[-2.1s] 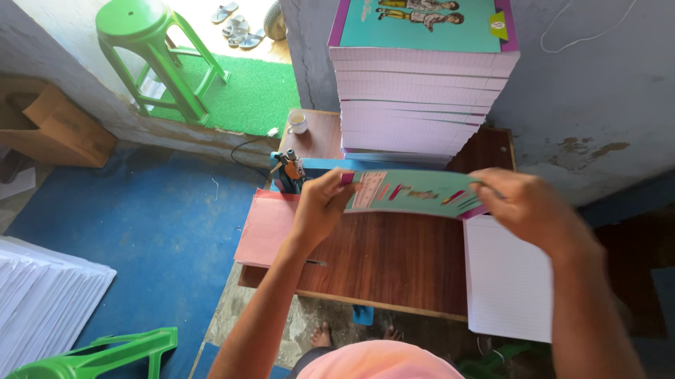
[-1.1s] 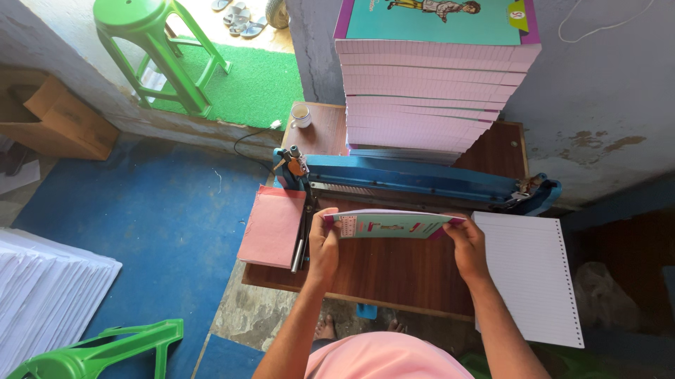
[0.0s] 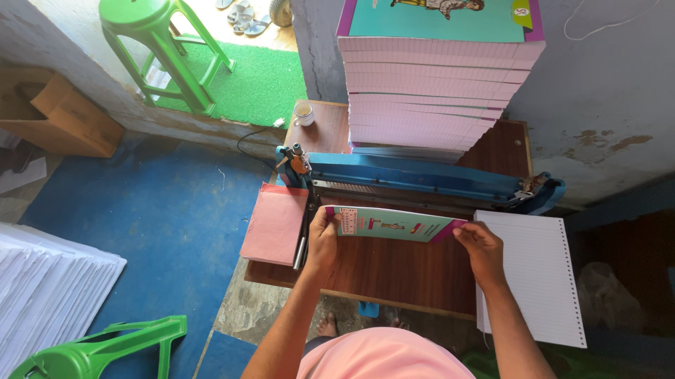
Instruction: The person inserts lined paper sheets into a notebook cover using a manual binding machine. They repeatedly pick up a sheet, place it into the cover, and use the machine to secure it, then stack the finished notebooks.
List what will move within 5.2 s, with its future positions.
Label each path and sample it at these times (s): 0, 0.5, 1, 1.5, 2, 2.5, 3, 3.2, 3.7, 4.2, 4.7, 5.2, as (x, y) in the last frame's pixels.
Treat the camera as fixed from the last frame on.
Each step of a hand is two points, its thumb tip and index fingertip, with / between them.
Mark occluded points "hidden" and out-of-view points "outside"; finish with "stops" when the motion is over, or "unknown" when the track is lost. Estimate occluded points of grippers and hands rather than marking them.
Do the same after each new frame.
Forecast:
lined sheets with teal back cover: (394, 224) (397, 211) (384, 226) (371, 220) (365, 216) (366, 210) (363, 221) (362, 221) (362, 223) (362, 226) (370, 227) (374, 229)
left hand: (338, 216)/(341, 217) (338, 211)/(343, 206) (324, 241)/(341, 232) (314, 236)/(329, 227) (309, 230)/(307, 204) (326, 243)/(320, 238) (340, 242)/(341, 241) (339, 242)/(338, 241) (338, 240)/(335, 241) (338, 247)/(335, 246) (346, 249)/(343, 246) (350, 250)/(346, 248)
right hand: (457, 232)/(457, 228) (464, 215)/(457, 217) (440, 243)/(441, 237) (419, 238)/(420, 234) (412, 231)/(413, 227) (410, 222)/(411, 219) (410, 234)/(411, 231) (410, 235)/(409, 231) (410, 236)/(410, 232) (406, 239)/(411, 236) (404, 243)/(419, 234) (410, 247)/(426, 236)

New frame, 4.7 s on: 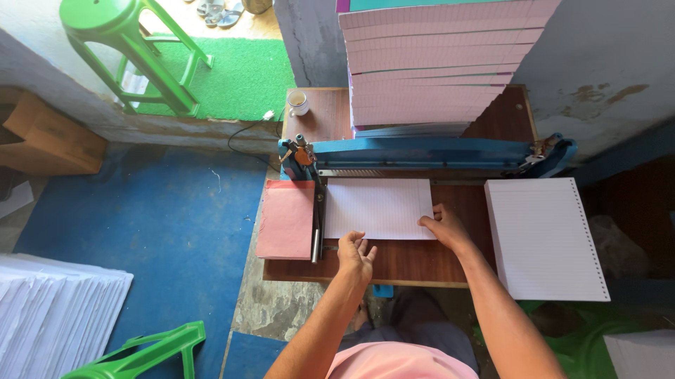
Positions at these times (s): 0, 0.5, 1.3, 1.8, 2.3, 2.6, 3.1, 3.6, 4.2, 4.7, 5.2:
lined sheets with teal back cover: (380, 208) (384, 210) (384, 210) (386, 215) (389, 219) (401, 198) (436, 188) (498, 242) (527, 254) (528, 248) (526, 247)
left hand: (360, 233)/(355, 231) (364, 233)/(359, 232) (363, 235)/(359, 234) (380, 264)/(374, 245) (384, 247)/(391, 236) (389, 215)/(396, 204) (393, 188)/(399, 183) (454, 237)/(453, 238) (483, 249)/(479, 246) (483, 238)/(477, 230) (485, 237)/(466, 224)
right hand: (416, 219)/(428, 209) (422, 222)/(435, 210) (430, 213)/(435, 206) (435, 233)/(440, 217) (444, 237)/(443, 224) (462, 210)/(455, 204) (464, 204)/(460, 195) (535, 243)/(537, 236) (560, 261)/(567, 249) (561, 252)/(569, 241) (558, 242)/(574, 239)

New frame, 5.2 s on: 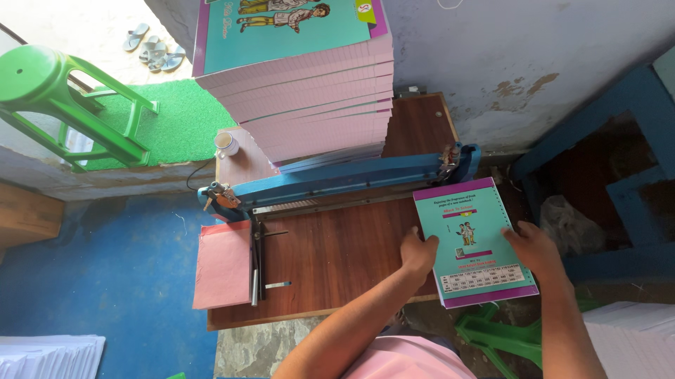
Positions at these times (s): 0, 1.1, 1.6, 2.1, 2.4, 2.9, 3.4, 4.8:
lined sheets with teal front cover: (289, 21) (289, 21) (289, 21) outside outside outside outside (300, 133)
left hand: (435, 238)/(417, 228) (349, 161)/(347, 156) (289, 124)/(283, 111) (262, 93)/(254, 78) (271, 94)/(263, 81) (285, 53)/(284, 35) (314, 14)/(318, 7) (243, 134)/(239, 127)
right hand: (504, 230)/(520, 223) (435, 82)/(442, 65) (353, 45)/(349, 24) (356, 33)/(353, 23) (355, 33)/(355, 23) (355, 21)/(362, 17) (356, 7)/(358, 3) (439, 98)/(433, 84)

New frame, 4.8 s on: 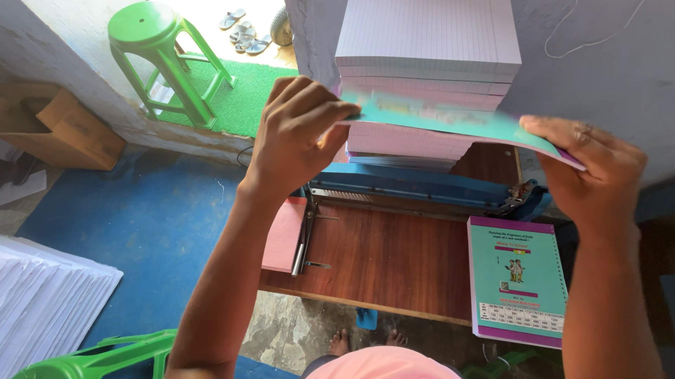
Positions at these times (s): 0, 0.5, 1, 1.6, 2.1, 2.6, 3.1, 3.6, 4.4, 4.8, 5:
lined sheets with teal front cover: (448, 120) (401, 212) (393, 236) stops
left hand: (350, 121)/(352, 114) (345, 202)/(346, 192) (344, 231)/(344, 225) (340, 231)/(345, 227) (341, 231)/(343, 221) (340, 230)/(341, 218) (340, 227)/(345, 221) (330, 218)/(341, 214) (337, 228)/(345, 226) stops
right hand: (533, 136)/(532, 122) (461, 215)/(459, 203) (445, 239)/(443, 231) (446, 237)/(442, 232) (445, 237)/(441, 228) (445, 236)/(442, 223) (444, 234)/(440, 224) (443, 235)/(441, 222) (445, 232)/(441, 227) (447, 232)/(442, 229) (448, 236)/(445, 231)

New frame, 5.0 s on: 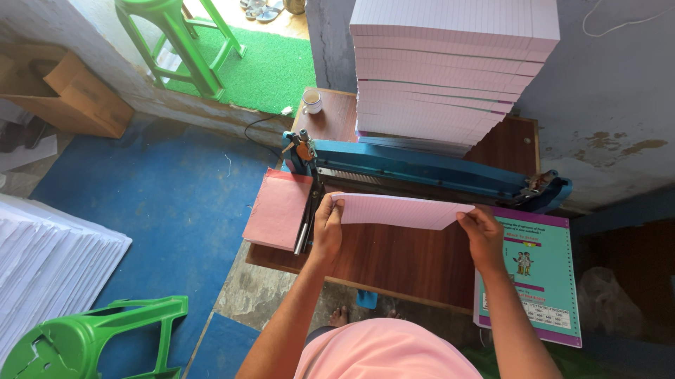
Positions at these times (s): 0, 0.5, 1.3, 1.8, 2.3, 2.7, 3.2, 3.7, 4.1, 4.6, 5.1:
lined sheets with teal front cover: (400, 211) (400, 213) (399, 227) (392, 248) (402, 246) (392, 268) (392, 259) stops
left hand: (340, 199)/(347, 201) (341, 203)/(346, 201) (342, 229)/(352, 222) (339, 260)/(353, 254) (354, 241)/(367, 240) (351, 266)/(351, 254) (343, 271)/(347, 267) (356, 277)/(359, 272) stops
right hand: (459, 216)/(457, 211) (470, 215)/(462, 215) (457, 234)/(452, 234) (441, 268)/(436, 266) (446, 265)/(440, 263) (428, 281)/(424, 279) (437, 275)/(432, 272) (430, 276)/(425, 272) (426, 275)/(425, 266) (419, 273)/(422, 260) (427, 272)/(425, 261)

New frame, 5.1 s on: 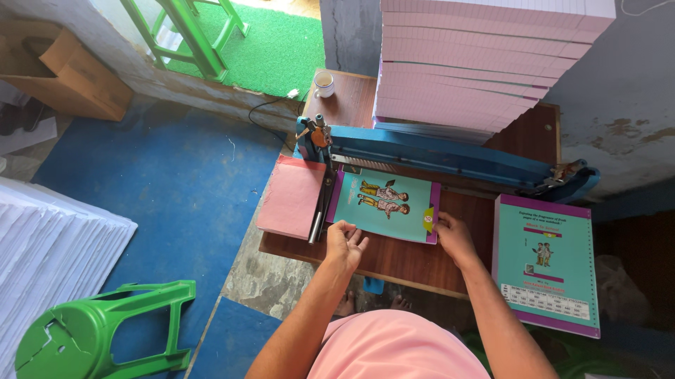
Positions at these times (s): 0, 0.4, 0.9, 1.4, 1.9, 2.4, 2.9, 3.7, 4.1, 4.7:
lined sheets with teal front cover: (384, 204) (389, 203) (395, 202) (396, 201) (396, 200) (397, 201) (398, 200) (390, 205) (386, 212) (390, 202)
left hand: (351, 223)/(352, 216) (357, 229)/(357, 218) (364, 229)/(365, 211) (364, 230)/(364, 215) (362, 227)/(364, 213) (364, 222)/(364, 219) (366, 221)/(366, 216) (369, 241)/(374, 235) (383, 256)/(393, 236) (389, 219)/(394, 210)
right hand: (431, 220)/(428, 209) (432, 219)/(433, 206) (431, 241)/(432, 205) (433, 242)/(445, 216) (432, 239)/(444, 216) (434, 240)/(442, 218) (434, 238)/(443, 217) (435, 232)/(445, 217) (430, 249)/(433, 236) (458, 222)/(444, 226)

